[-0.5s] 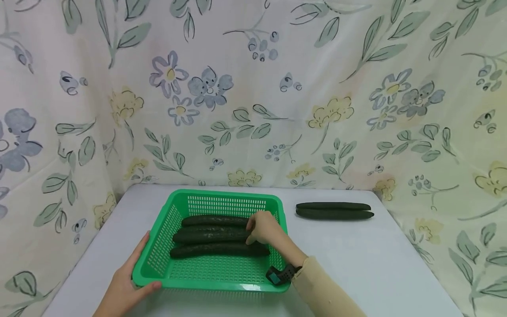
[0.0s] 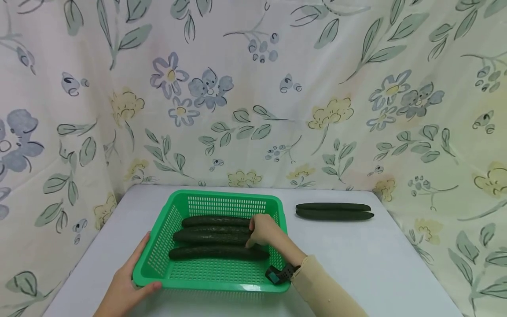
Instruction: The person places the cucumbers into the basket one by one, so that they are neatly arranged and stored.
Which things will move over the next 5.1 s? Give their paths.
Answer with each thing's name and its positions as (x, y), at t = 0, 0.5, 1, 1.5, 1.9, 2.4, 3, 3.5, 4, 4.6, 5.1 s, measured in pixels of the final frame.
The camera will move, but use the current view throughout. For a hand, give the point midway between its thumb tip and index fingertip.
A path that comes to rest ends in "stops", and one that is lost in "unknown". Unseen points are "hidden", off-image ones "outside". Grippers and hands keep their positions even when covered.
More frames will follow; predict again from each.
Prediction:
dark green cucumber: (334, 215) (334, 215) (334, 215) (334, 215) (334, 215) (334, 215) (335, 219) (332, 220) (333, 218) (334, 206) (335, 193)
right hand: (246, 243) (248, 247) (277, 211) (351, 215) (376, 219) (371, 216) (359, 225) (356, 228) (357, 223) (360, 212) (363, 201)

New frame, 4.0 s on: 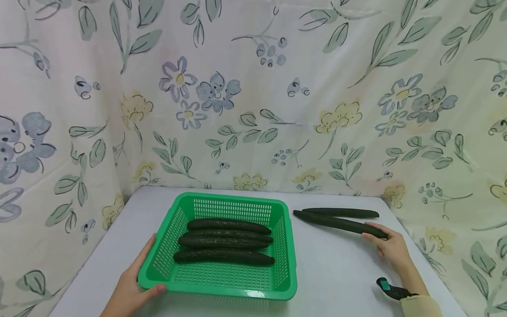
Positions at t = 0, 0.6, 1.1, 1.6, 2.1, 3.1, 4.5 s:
dark green cucumber: (341, 224) (342, 212) (343, 199) (323, 187) (277, 176) (231, 196) (214, 254)
right hand: (365, 230) (368, 219) (371, 207) (353, 195) (306, 182) (255, 196) (237, 239)

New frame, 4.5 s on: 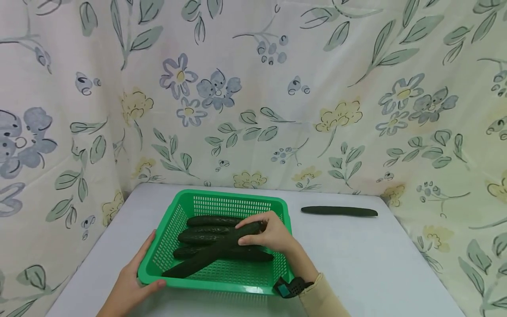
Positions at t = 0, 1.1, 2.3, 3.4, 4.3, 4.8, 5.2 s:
dark green cucumber: (214, 251) (219, 269) (222, 272) stops
slender dark green cucumber: (339, 210) (339, 210) (339, 210) (339, 210) (331, 211) (333, 208) (332, 199)
right hand: (236, 236) (246, 262) (289, 216) (374, 211) (354, 220) (355, 216) (357, 208)

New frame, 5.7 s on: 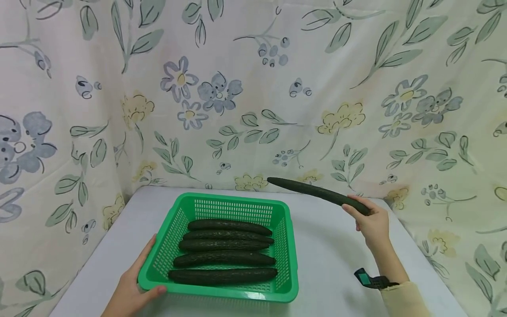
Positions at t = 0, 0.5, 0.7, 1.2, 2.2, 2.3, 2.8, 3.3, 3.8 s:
slender dark green cucumber: (320, 192) (276, 196) (262, 196) (236, 186) (231, 208) (230, 208) (229, 217) stops
right hand: (346, 203) (305, 204) (290, 202) (265, 194) (253, 206) (252, 207) (256, 223) (258, 220) (259, 207)

